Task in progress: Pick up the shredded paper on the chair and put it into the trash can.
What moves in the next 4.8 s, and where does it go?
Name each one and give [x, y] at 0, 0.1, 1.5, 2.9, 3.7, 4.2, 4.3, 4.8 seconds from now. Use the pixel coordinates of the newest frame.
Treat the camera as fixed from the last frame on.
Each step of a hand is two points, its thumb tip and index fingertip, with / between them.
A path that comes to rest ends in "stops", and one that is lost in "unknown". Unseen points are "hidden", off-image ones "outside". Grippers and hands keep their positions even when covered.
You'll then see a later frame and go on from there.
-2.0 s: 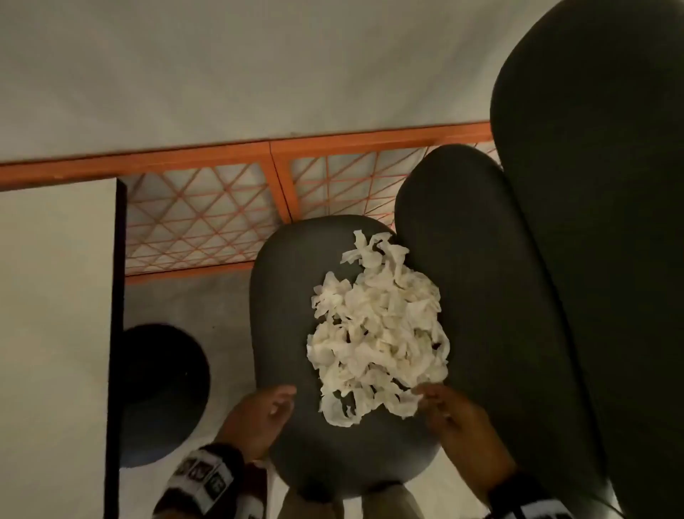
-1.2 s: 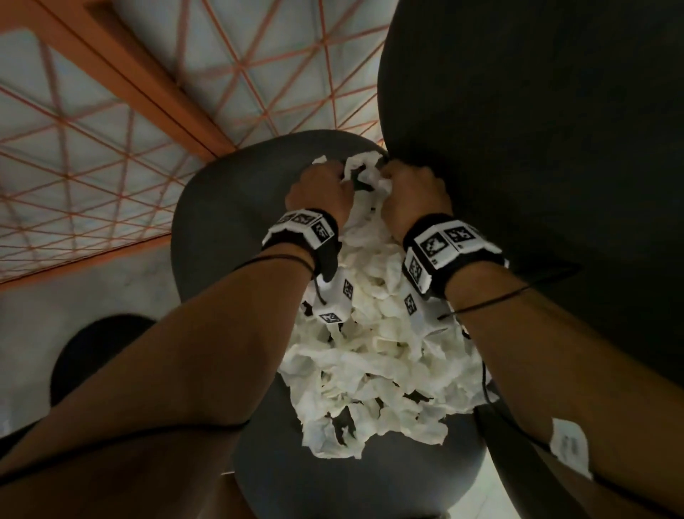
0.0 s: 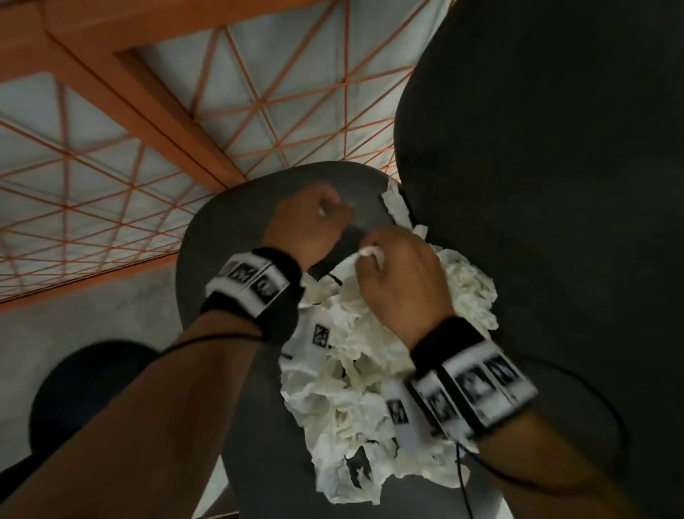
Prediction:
handful of shredded white paper: [324, 209] [327, 210] [379, 231] [393, 331] [343, 356] [439, 322] [456, 307] [340, 359]
handful of shredded white paper: [370, 255] [405, 269] [596, 420] [627, 482] [562, 472] [524, 415] [546, 450] outside
left hand: [353, 204]/[345, 209] [388, 205]/[378, 201] [402, 242]/[407, 242] [442, 360]/[427, 329] [376, 402]/[396, 389] [470, 352]/[468, 323] [481, 335]/[483, 304] [381, 395]/[386, 366]
right hand: [368, 257]/[361, 256] [400, 277]/[390, 275] [556, 408]/[562, 399] [576, 463]/[583, 444] [517, 449]/[529, 408] [497, 392]/[507, 416] [515, 419]/[529, 448] outside/[568, 496]

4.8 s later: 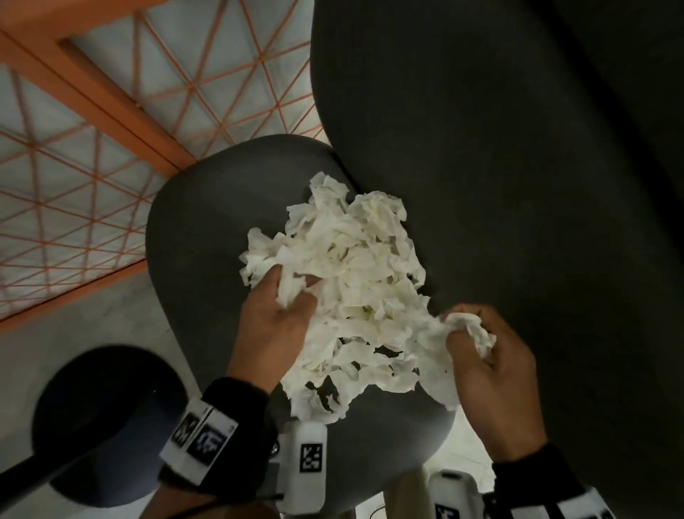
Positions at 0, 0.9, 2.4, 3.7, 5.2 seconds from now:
handful of shredded white paper: [290, 287] outside [244, 486] stops
handful of shredded white paper: [466, 334] [339, 419] [255, 485] stops
handful of shredded white paper: hidden hidden [327, 390] [296, 437] [292, 424]
handful of shredded white paper: hidden hidden hidden [390, 385] [328, 355]
left hand: [310, 290]/[313, 269] outside outside [280, 444]/[277, 465] [303, 439]/[298, 446]
right hand: [453, 335]/[442, 324] [297, 508]/[293, 490] outside [390, 399]/[402, 406] [335, 362]/[319, 349]

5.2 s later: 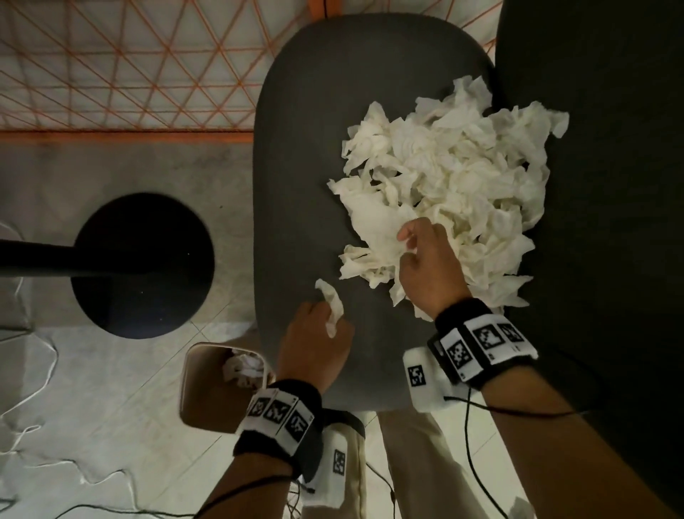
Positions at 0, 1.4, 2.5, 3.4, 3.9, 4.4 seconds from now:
handful of shredded white paper: [331, 306] [297, 311] [372, 287] [415, 277] [375, 311] [380, 305]
handful of shredded white paper: [407, 246] [379, 312] [430, 318] [505, 326] [483, 304] [456, 297]
left hand: [343, 318]/[336, 321] [301, 324]/[299, 313] [368, 298]/[364, 289] [429, 281]/[412, 267] [394, 296]/[380, 290] [386, 286]/[375, 290]
right hand: [412, 257]/[401, 236] [340, 257]/[355, 235] [411, 320]/[428, 299] [488, 323]/[501, 320] [473, 296]/[476, 295] [448, 309]/[457, 284]

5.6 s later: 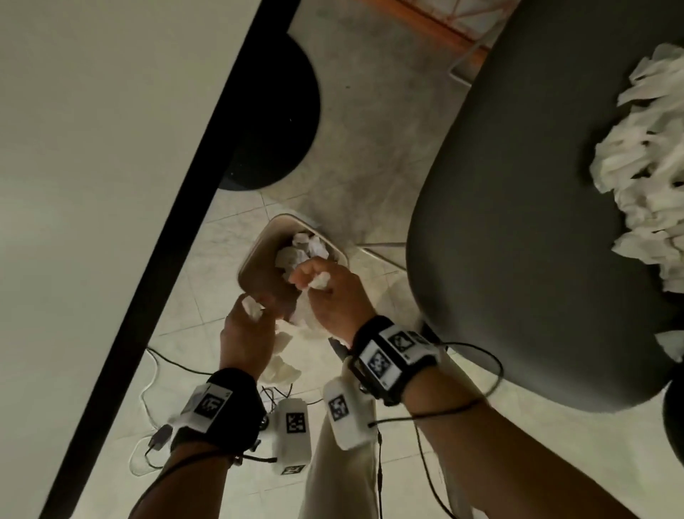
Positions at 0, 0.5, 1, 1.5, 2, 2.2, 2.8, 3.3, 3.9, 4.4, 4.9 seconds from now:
handful of shredded white paper: [267, 337] [273, 288] [305, 259] [305, 259] [305, 259] [305, 259] hidden hidden hidden hidden hidden
handful of shredded white paper: [311, 300] [306, 257] [307, 266] [346, 261] hidden hidden hidden hidden hidden hidden hidden
handful of shredded white paper: hidden hidden hidden hidden hidden hidden outside outside outside outside [646, 238]
left hand: [279, 313]/[278, 300] [267, 277]/[279, 269] [271, 311]/[265, 277] [350, 351]/[374, 332] [612, 261]/[627, 255] outside outside outside outside outside outside/[647, 206]
right hand: [319, 295]/[294, 285] [305, 235]/[299, 234] [309, 279]/[294, 251] [405, 343]/[384, 327] outside outside outside outside outside outside outside

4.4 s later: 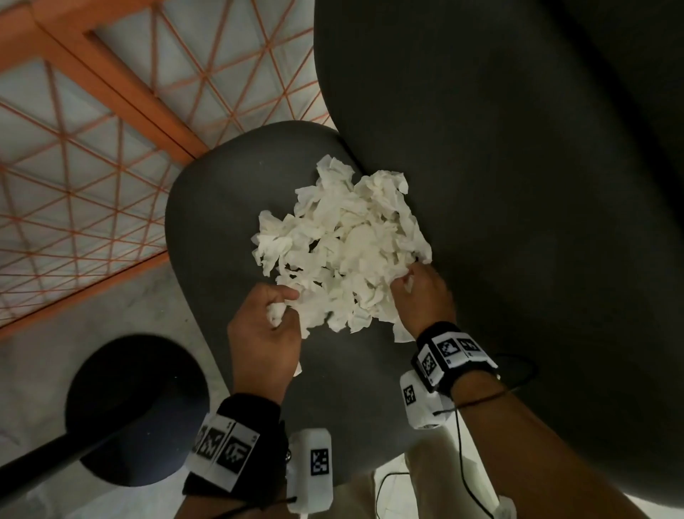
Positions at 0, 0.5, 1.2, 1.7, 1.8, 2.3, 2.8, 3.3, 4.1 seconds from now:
handful of shredded white paper: [284, 315] [336, 342] [323, 350] [356, 261] [383, 243] [338, 301] [382, 331] [345, 346] [377, 345]
handful of shredded white paper: [405, 310] [423, 341] [389, 348] [414, 357] [419, 353] [434, 350] [453, 331] [446, 358] [427, 362]
left hand: [286, 314]/[296, 302] [345, 325]/[325, 317] [308, 343]/[312, 340] [373, 259]/[365, 253] [396, 247]/[393, 222] [332, 283]/[331, 285] [386, 327]/[384, 294] [343, 342]/[337, 342] [379, 339]/[371, 334]
right hand: [399, 278]/[404, 276] [432, 306]/[428, 297] [386, 317]/[394, 290] [414, 330]/[424, 314] [425, 339]/[432, 313] [425, 329]/[426, 333] [436, 320]/[429, 332] [428, 363]/[432, 352] [424, 345]/[429, 350]

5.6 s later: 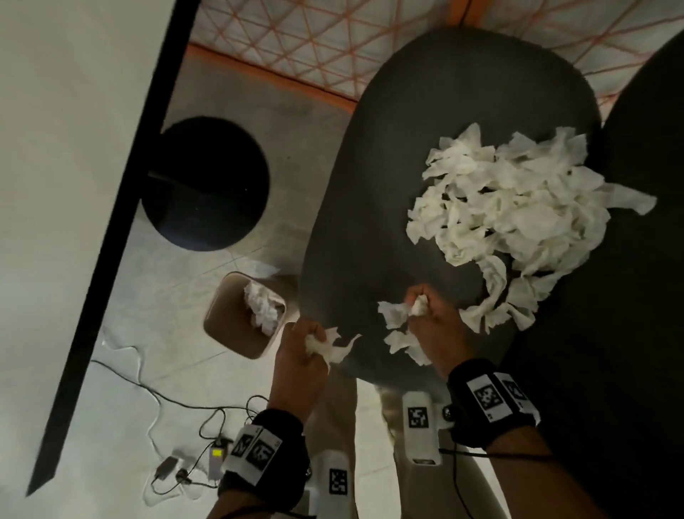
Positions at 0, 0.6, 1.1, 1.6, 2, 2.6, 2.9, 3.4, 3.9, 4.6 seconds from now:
handful of shredded white paper: [329, 346] [222, 329] [235, 307] [251, 310] [251, 310] hidden hidden hidden hidden hidden
handful of shredded white paper: [405, 324] [239, 321] [250, 302] [258, 302] [258, 302] hidden hidden hidden hidden hidden
handful of shredded white paper: hidden hidden hidden hidden hidden [421, 235] [422, 243] [421, 237] [393, 233] [432, 216]
handful of shredded white paper: hidden hidden hidden hidden hidden [466, 246] [459, 243] [497, 283] [468, 255] [481, 253]
left hand: [315, 361]/[326, 339] [212, 340]/[217, 321] [238, 316]/[223, 303] [231, 318]/[237, 304] [320, 304]/[328, 296] [416, 243]/[426, 221] [409, 244]/[416, 246] [423, 244]/[426, 222] [400, 219]/[389, 219] [440, 216]/[432, 215]
right hand: [410, 316]/[405, 306] [255, 321]/[241, 314] [252, 310]/[258, 293] [266, 344]/[260, 327] [325, 359]/[312, 352] [462, 256]/[468, 231] [476, 246]/[463, 236] [500, 268]/[498, 283] [466, 249]/[480, 253] [480, 235]/[491, 232]

